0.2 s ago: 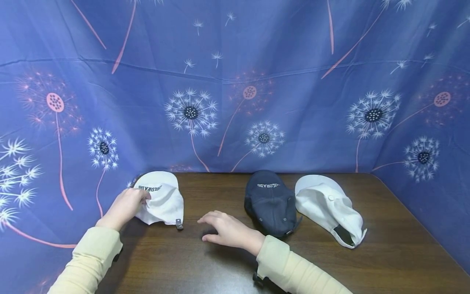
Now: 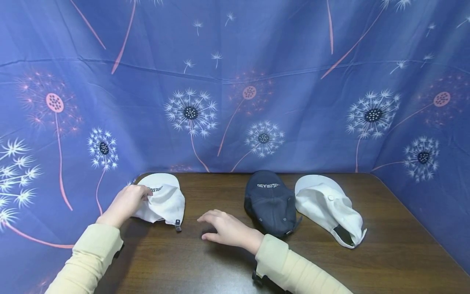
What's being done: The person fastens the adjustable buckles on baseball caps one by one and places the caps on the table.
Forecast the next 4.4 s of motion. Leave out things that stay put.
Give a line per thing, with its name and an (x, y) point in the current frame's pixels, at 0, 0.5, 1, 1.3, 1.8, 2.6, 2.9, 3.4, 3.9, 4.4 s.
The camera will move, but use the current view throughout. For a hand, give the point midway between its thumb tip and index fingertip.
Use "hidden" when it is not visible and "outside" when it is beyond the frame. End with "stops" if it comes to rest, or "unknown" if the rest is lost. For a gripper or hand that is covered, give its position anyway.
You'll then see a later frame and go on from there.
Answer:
white baseball cap with black lettering: (160, 198) (163, 200) (165, 200) (166, 198) (169, 196) (180, 191) (184, 193) (195, 196) (208, 201) (220, 203)
left hand: (148, 201) (155, 190) (158, 183) (160, 179) (164, 173) (172, 165) (176, 165) (187, 169) (199, 175) (212, 176)
right hand: (203, 231) (201, 221) (201, 213) (201, 209) (200, 204) (212, 186) (221, 181) (236, 174) (244, 171) (255, 172)

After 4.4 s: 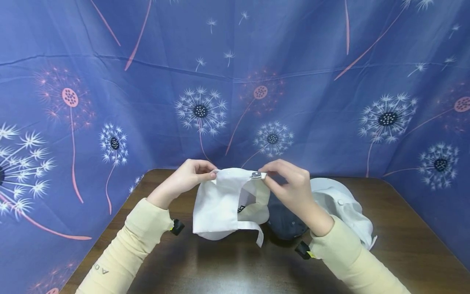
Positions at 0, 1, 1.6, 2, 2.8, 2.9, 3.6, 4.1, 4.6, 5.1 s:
white baseball cap with black lettering: (228, 203) (232, 204) (235, 207) (236, 207) (238, 207) (239, 207) (242, 209) stops
left hand: (221, 175) (239, 168) (255, 174) (253, 170) (257, 177) (258, 177) (261, 182) (261, 183) (260, 184) (252, 185)
right hand: (265, 173) (269, 172) (267, 174) (264, 174) (263, 170) (262, 173) (266, 180) (267, 182) (265, 181) (264, 178)

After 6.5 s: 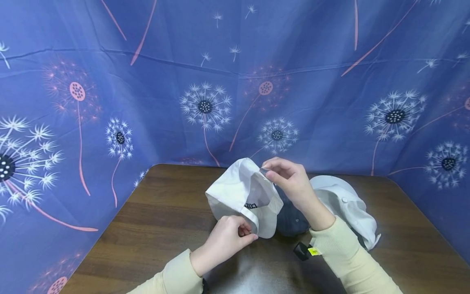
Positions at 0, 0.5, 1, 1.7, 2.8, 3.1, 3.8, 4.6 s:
left hand: (259, 237) (263, 238) (263, 237) (260, 235) (255, 246) (252, 239) (245, 207) (241, 176)

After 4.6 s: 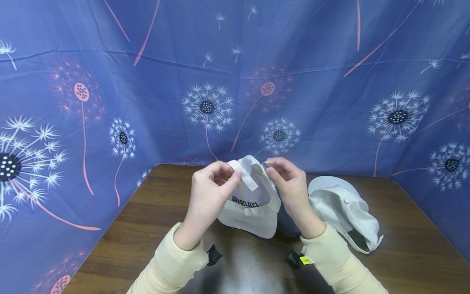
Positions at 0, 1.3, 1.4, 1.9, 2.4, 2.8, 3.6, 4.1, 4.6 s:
left hand: (243, 176) (238, 164) (238, 164) (237, 166) (239, 167) (243, 169) (250, 171) (253, 175) (257, 175)
right hand: (271, 167) (263, 172) (262, 172) (262, 172) (260, 172) (259, 172) (258, 172) (259, 173) (264, 169)

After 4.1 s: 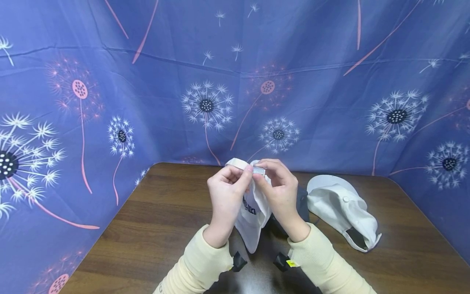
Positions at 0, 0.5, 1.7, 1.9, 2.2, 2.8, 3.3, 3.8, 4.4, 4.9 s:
left hand: (254, 173) (258, 174) (263, 168) (265, 169) (263, 170) (262, 169) (261, 171) (260, 174) (258, 172) (257, 172)
right hand: (259, 171) (264, 168) (265, 166) (265, 167) (265, 168) (264, 169) (264, 169) (264, 173) (269, 169) (268, 170)

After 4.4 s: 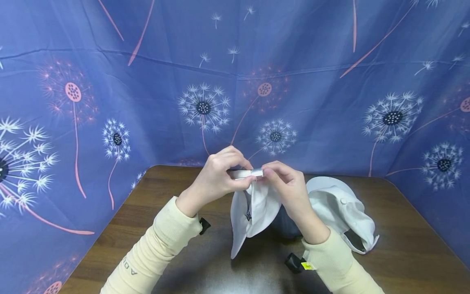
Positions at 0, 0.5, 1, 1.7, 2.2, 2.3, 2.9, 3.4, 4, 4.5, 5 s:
white baseball cap with black lettering: (253, 209) (253, 209) (253, 209) (239, 211) (242, 215) (239, 212) (239, 214) (242, 215) (242, 217) (239, 222) (239, 223)
left hand: (256, 175) (255, 175) (253, 174) (249, 162) (248, 162) (248, 163) (248, 167) (251, 168) (251, 168) (253, 172) (254, 178)
right hand: (266, 172) (266, 173) (268, 172) (270, 162) (275, 158) (275, 158) (285, 159) (285, 159) (263, 172) (257, 173) (259, 174)

